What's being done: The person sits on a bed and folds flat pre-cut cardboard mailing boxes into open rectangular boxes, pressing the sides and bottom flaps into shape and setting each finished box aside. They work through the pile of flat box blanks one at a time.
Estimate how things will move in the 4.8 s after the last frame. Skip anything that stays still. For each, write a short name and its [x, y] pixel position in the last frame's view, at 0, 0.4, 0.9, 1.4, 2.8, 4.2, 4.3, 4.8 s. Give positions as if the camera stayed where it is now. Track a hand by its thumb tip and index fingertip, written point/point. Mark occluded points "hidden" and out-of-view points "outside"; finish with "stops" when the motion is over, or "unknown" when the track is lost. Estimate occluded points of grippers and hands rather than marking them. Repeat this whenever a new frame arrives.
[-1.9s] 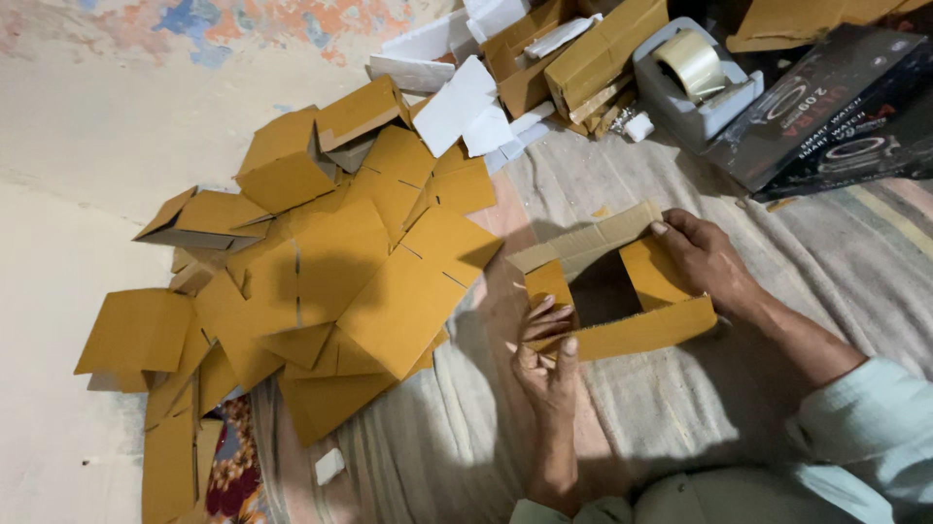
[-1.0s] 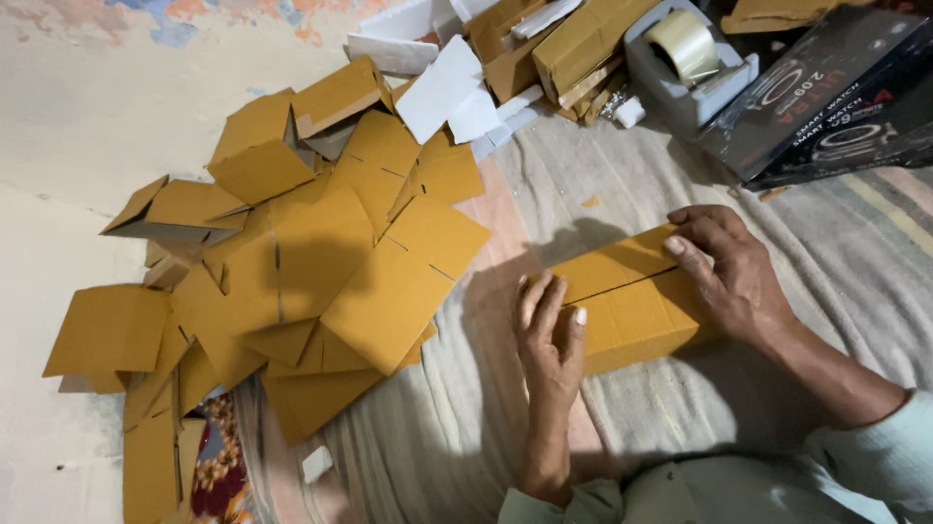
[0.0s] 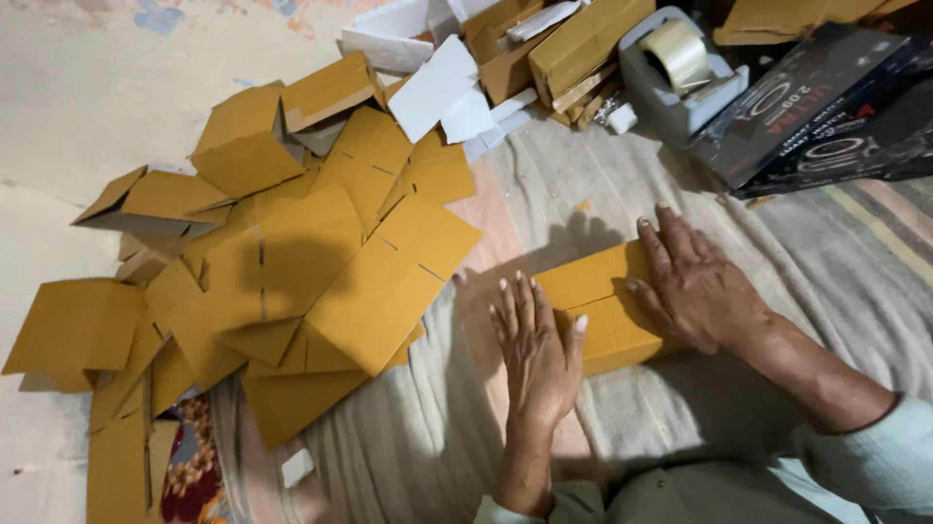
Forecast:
brown cardboard mailing box: [612, 306] [606, 302] [601, 313] [612, 306] [596, 275] stops
left hand: [583, 315]/[529, 278] [615, 264]/[597, 246] [551, 281]/[536, 269] [550, 286]/[527, 258] [543, 263]/[518, 240] [550, 252]/[522, 231] [565, 244]/[535, 221] [531, 274]/[526, 275]
right hand: [635, 279]/[651, 216] [628, 282]/[625, 231] [604, 282]/[600, 228] [629, 256]/[629, 211] [607, 228]/[614, 177] [599, 243]/[609, 195] [576, 250]/[583, 201] [630, 247]/[659, 239]

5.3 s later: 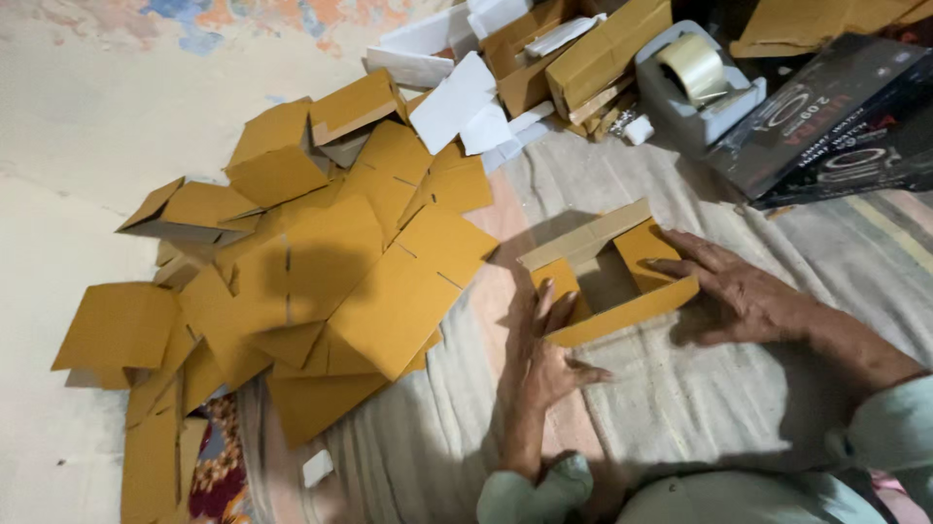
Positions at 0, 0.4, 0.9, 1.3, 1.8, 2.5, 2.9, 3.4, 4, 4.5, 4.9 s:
left hand: [604, 372]/[569, 297] [555, 298]/[530, 274] [582, 303]/[556, 270] [530, 327]/[506, 274] [579, 270]/[552, 254] [582, 240]/[576, 240] [573, 249]/[570, 260] [598, 289]/[571, 263] [568, 294]/[544, 266] [572, 283]/[549, 254] [562, 251]/[558, 260]
right hand: [680, 337]/[647, 256] [664, 263]/[676, 230] [637, 268]/[629, 232] [526, 326]/[519, 275] [613, 238]/[625, 202] [574, 247]/[582, 240] [586, 254]/[595, 250] [611, 273]/[619, 226] [637, 271]/[636, 223] [620, 265]/[620, 221] [605, 245]/[609, 238]

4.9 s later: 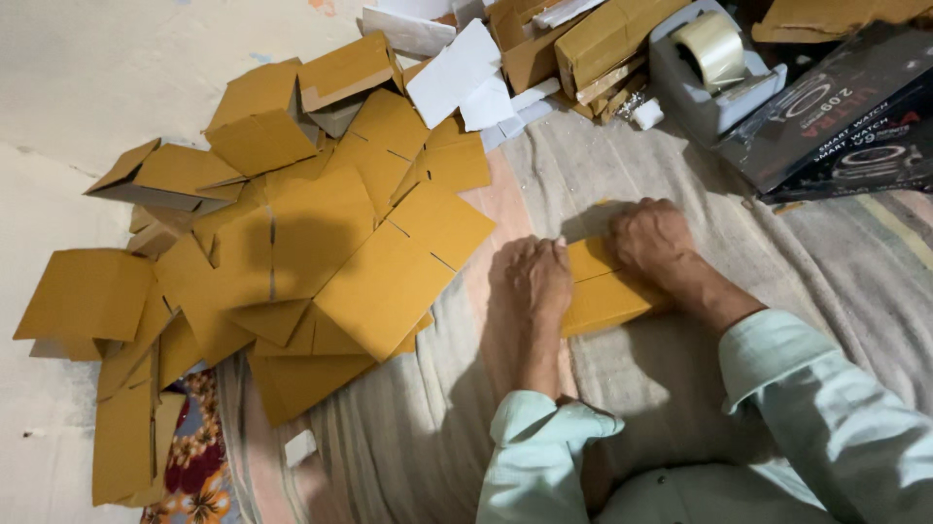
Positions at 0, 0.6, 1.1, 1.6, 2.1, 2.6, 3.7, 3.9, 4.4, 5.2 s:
left hand: [559, 237]/[554, 246] [577, 234]/[569, 245] [618, 338]/[587, 262] [590, 337]/[550, 272] [586, 335]/[552, 275] [583, 302]/[566, 263] [565, 268]/[533, 263] [556, 262]/[528, 258] [546, 271]/[535, 264] [592, 247]/[531, 239]
right hand: [604, 233]/[608, 227] [610, 238]/[621, 236] [621, 324]/[606, 234] [664, 322]/[647, 226] [649, 326]/[645, 224] [635, 295]/[637, 223] [669, 241]/[683, 209] [596, 262]/[611, 214] [595, 223]/[615, 230] [605, 246]/[631, 204]

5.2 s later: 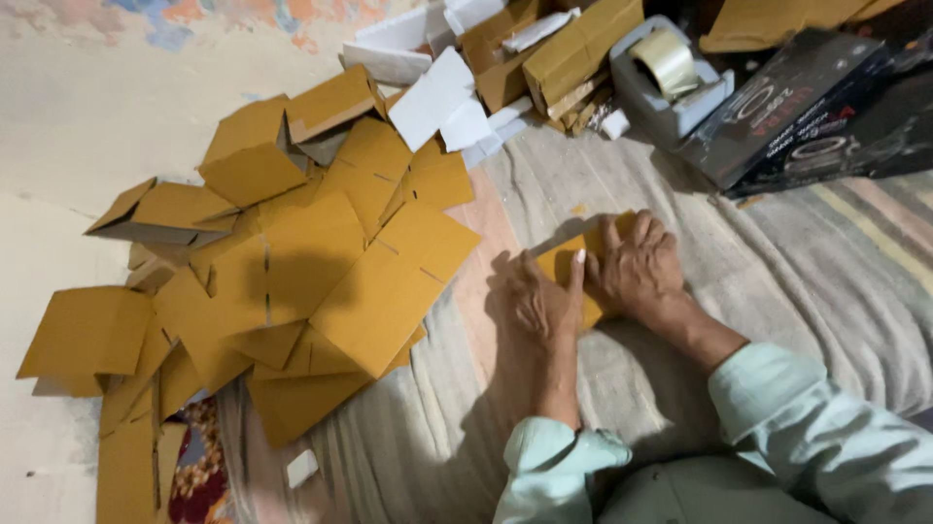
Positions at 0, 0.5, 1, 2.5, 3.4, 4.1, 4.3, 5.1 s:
brown cardboard mailing box: [598, 274] [599, 277] [604, 275] [599, 273] [585, 277] [585, 272] [587, 274] [620, 302]
left hand: [575, 252]/[517, 249] [551, 262]/[527, 266] [563, 266]/[527, 255] [580, 328]/[568, 271] [583, 335]/[540, 279] [552, 278]/[516, 263] [553, 276]/[515, 268] [596, 370]/[548, 303]
right hand: [587, 250]/[608, 208] [606, 239]/[615, 218] [575, 248]/[602, 204] [595, 334]/[576, 266] [620, 320]/[614, 235] [592, 237]/[626, 195] [589, 236]/[638, 202] [678, 320]/[649, 259]

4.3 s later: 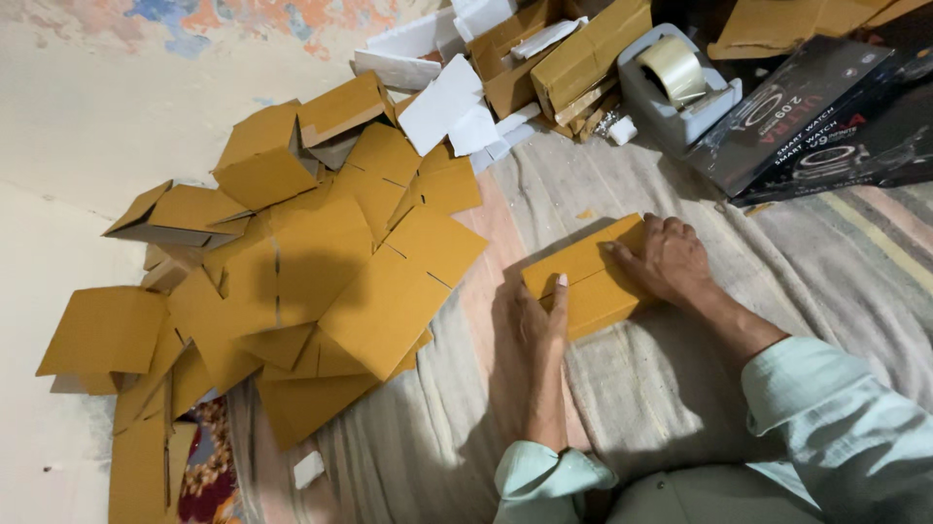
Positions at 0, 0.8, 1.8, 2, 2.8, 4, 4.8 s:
brown cardboard mailing box: [593, 279] [626, 308] [633, 310] [632, 294] [624, 295] [614, 292] [608, 297]
left hand: [559, 281]/[522, 273] [601, 376]/[554, 308] [581, 294]/[551, 270] [577, 270]/[562, 251] [581, 273]/[564, 271] [561, 274]/[546, 278] [561, 278]/[544, 262]
right hand: [596, 242]/[645, 208] [684, 328]/[656, 265] [590, 284]/[602, 236] [587, 266]/[604, 234] [593, 276]/[615, 246] [630, 234]/[650, 179] [602, 264]/[609, 219]

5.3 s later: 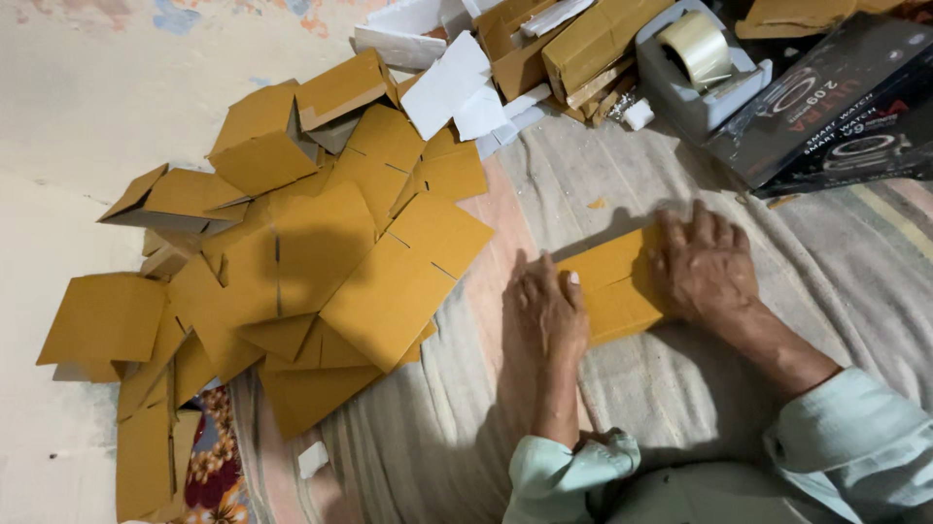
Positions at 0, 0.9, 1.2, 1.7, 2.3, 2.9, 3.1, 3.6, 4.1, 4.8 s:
brown cardboard mailing box: [620, 285] [419, 407] hidden hidden hidden hidden hidden hidden hidden hidden
brown cardboard box blank: [408, 279] [408, 279] [408, 277] [546, 269] [582, 258] [609, 274] [618, 267] [626, 268] [634, 270] [631, 280]
left hand: [574, 275]/[544, 253] [471, 291]/[498, 256] [431, 285]/[457, 265] [528, 312]/[550, 299] [456, 310]/[463, 282] [483, 276]/[511, 248] [494, 271]/[519, 243] [547, 261]/[549, 238] [607, 264]/[567, 204] [571, 257]/[522, 236]
right hand: [651, 252]/[665, 204] [443, 307]/[439, 259] [402, 239]/[413, 225] [626, 256]/[633, 231] [695, 234]/[678, 207] [705, 233]/[687, 186] [696, 214]/[673, 172] [696, 198]/[664, 188] [656, 235]/[662, 190] [678, 200]/[661, 204]

